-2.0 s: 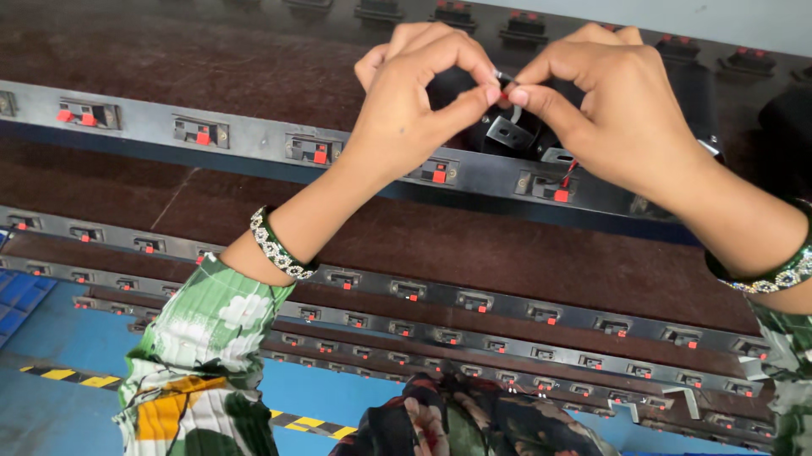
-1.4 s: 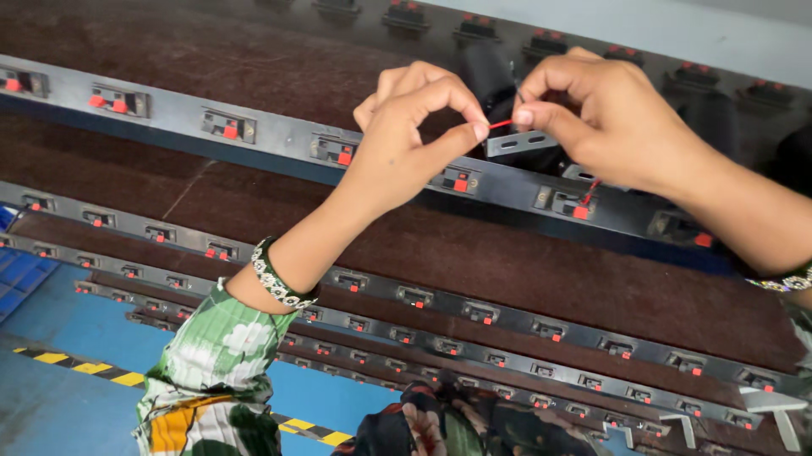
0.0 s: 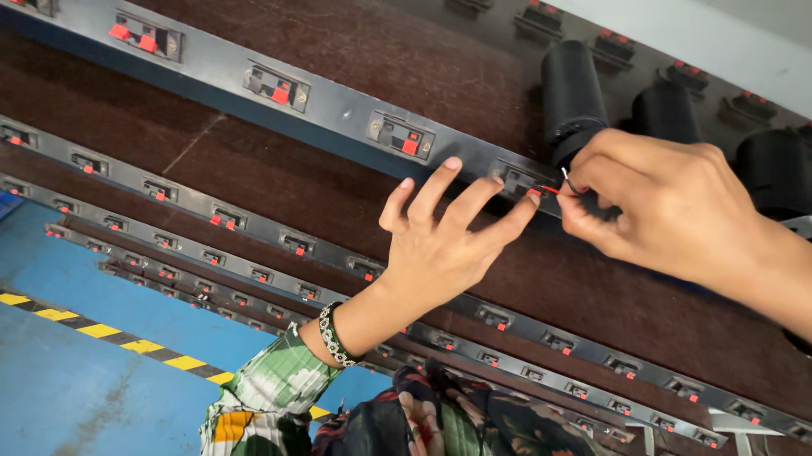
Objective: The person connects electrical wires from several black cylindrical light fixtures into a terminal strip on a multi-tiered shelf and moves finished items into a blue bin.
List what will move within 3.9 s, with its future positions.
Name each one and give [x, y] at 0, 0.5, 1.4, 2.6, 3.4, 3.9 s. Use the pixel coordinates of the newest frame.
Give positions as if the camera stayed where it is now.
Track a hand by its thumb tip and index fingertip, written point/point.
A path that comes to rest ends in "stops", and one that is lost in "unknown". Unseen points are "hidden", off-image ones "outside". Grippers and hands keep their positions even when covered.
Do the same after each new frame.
black cylindrical light fixture: [574, 99] [571, 96] [574, 97] [602, 121] hidden hidden
left hand: [491, 217]/[531, 202] [491, 219]/[535, 200] [480, 219]/[523, 195] [486, 325]/[501, 301] [559, 405]/[573, 390] outside
right hand: [566, 203]/[590, 192] [564, 202]/[576, 183] [560, 188]/[575, 180] outside outside outside

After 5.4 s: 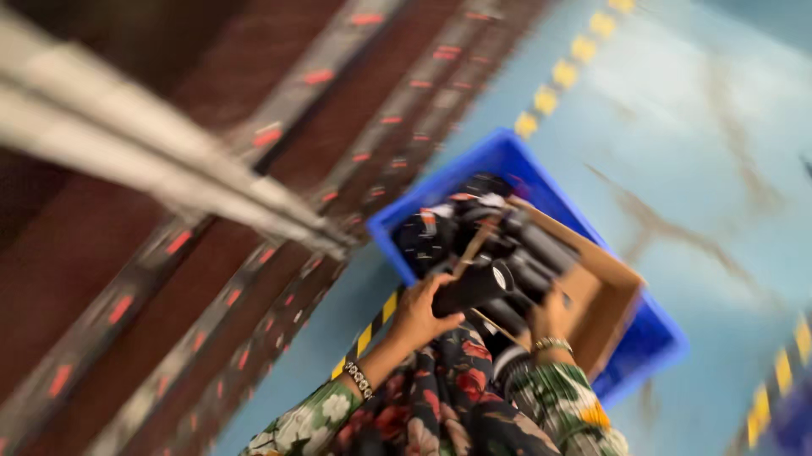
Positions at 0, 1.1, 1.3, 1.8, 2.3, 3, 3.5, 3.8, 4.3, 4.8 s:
black cylindrical light fixture: [469, 289] outside outside outside outside stops
black cylindrical light fixture: [523, 281] [205, 452] outside outside outside stops
black cylindrical light fixture: hidden hidden hidden hidden hidden [494, 305] [507, 317] [508, 322] [503, 351] [493, 355]
black cylindrical light fixture: hidden hidden hidden hidden hidden hidden [508, 352] [508, 352] [508, 352] [493, 374]
left hand: [460, 317]/[450, 278] outside outside outside outside [432, 398]/[435, 376] [484, 324]/[504, 301] [488, 341]/[507, 307] [482, 371]/[489, 339] [489, 367]/[488, 342]
right hand: [539, 305]/[554, 274] [232, 328]/[233, 319] outside outside [370, 316]/[377, 306] [482, 349]/[475, 352] [491, 367]/[479, 371] [505, 357]/[490, 375] [508, 367]/[490, 388] [486, 401]/[504, 401]

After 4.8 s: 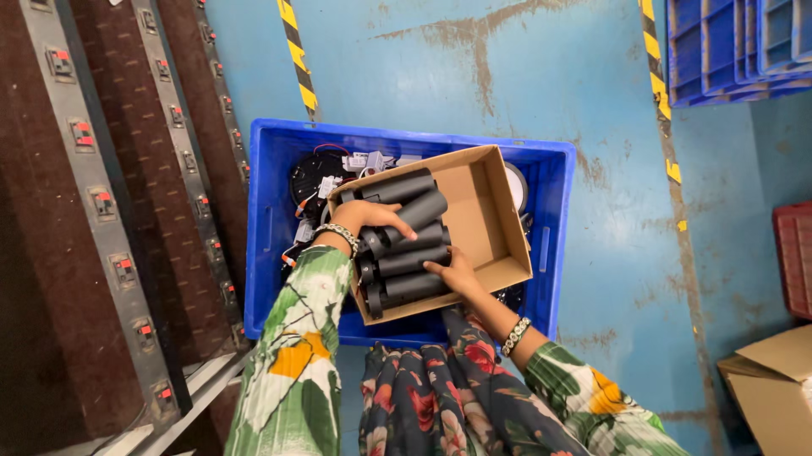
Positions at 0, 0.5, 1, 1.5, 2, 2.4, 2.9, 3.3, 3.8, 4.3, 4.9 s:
black cylindrical light fixture: [409, 218] [401, 213] [341, 320] outside outside outside outside outside hidden hidden hidden
black cylindrical light fixture: [412, 238] [424, 235] [380, 339] outside hidden hidden outside outside stops
black cylindrical light fixture: [409, 262] [417, 261] [375, 242] [380, 304] outside outside outside outside hidden hidden hidden
black cylindrical light fixture: hidden hidden hidden hidden hidden hidden hidden hidden hidden [324, 293] [321, 318]
left hand: [408, 239]/[397, 209] [392, 218]/[397, 224] [325, 340]/[355, 333] outside outside outside outside outside outside outside outside
right hand: [426, 261]/[441, 247] [429, 249]/[446, 249] [420, 194]/[422, 197] [414, 190]/[372, 204] outside outside outside outside outside [363, 301]/[366, 287] [329, 344]/[319, 306]

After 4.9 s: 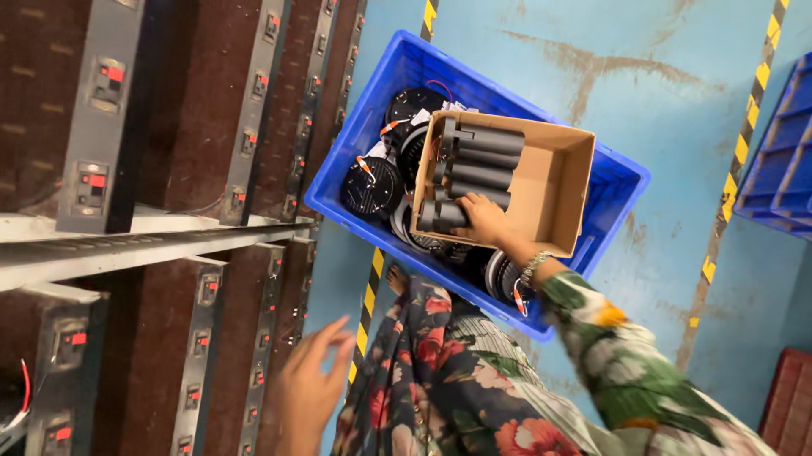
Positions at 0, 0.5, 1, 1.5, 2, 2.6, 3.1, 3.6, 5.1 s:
black cylindrical light fixture: [450, 213] [391, 276] [299, 324] [344, 265] [302, 292] [217, 446] outside outside outside
black cylindrical light fixture: [485, 138] [485, 138] [492, 145] [450, 211] [348, 305] [235, 437] outside outside outside
black cylindrical light fixture: hidden [442, 227] [442, 227] [442, 227] [442, 227] [448, 186] [449, 189] hidden outside
left hand: [353, 339]/[342, 314] [400, 289]/[399, 277] [309, 336]/[308, 308] [336, 284]/[375, 261] [300, 319]/[336, 281] outside/[229, 413] outside outside outside
right hand: [453, 236]/[451, 202] [459, 196]/[463, 179] [445, 124]/[462, 124] [463, 254]/[458, 242] [435, 290]/[410, 266] [457, 178]/[454, 168] [460, 207]/[469, 167] [423, 262]/[440, 223] outside

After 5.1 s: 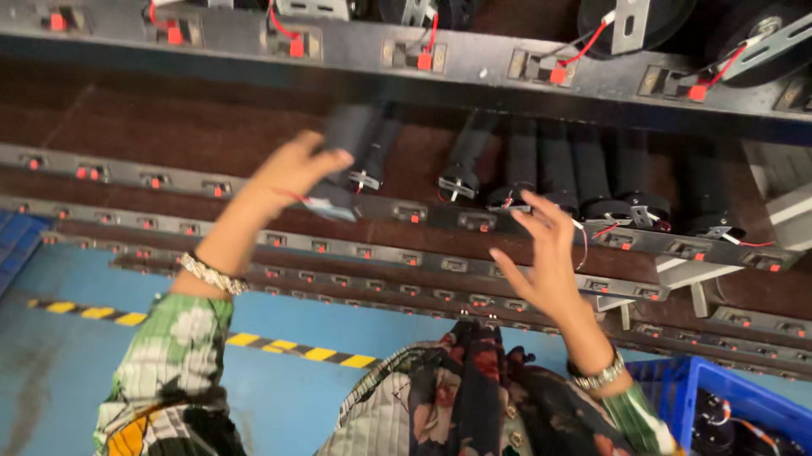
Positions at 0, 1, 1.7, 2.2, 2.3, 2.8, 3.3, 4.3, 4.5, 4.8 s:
left hand: [343, 158]/[330, 148] [453, 189]/[422, 191] [731, 394]/[736, 384] outside outside outside outside outside outside outside
right hand: [496, 248]/[519, 209] [600, 409]/[621, 386] outside outside outside outside outside outside outside outside

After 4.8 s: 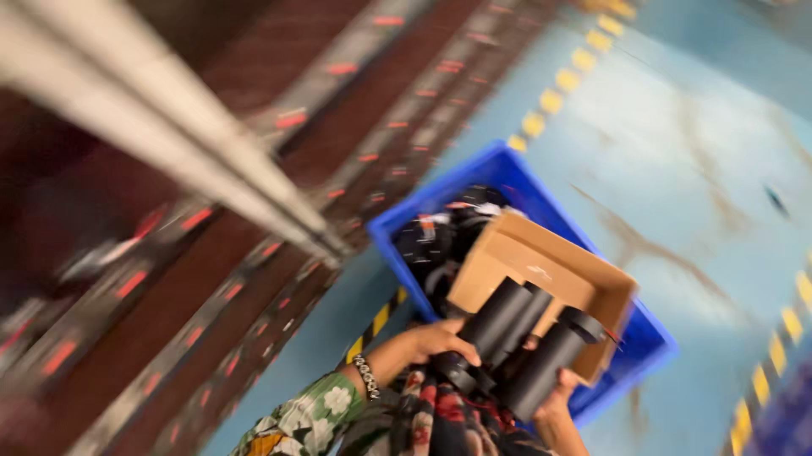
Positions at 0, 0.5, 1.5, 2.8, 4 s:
black cylindrical light fixture: [488, 329] outside outside stops
black cylindrical light fixture: [518, 327] outside outside outside hidden
black cylindrical light fixture: [551, 362] [347, 382] outside outside outside
left hand: [474, 362]/[489, 340] outside outside outside outside
right hand: [565, 376]/[528, 347] [379, 376]/[332, 376] outside outside outside

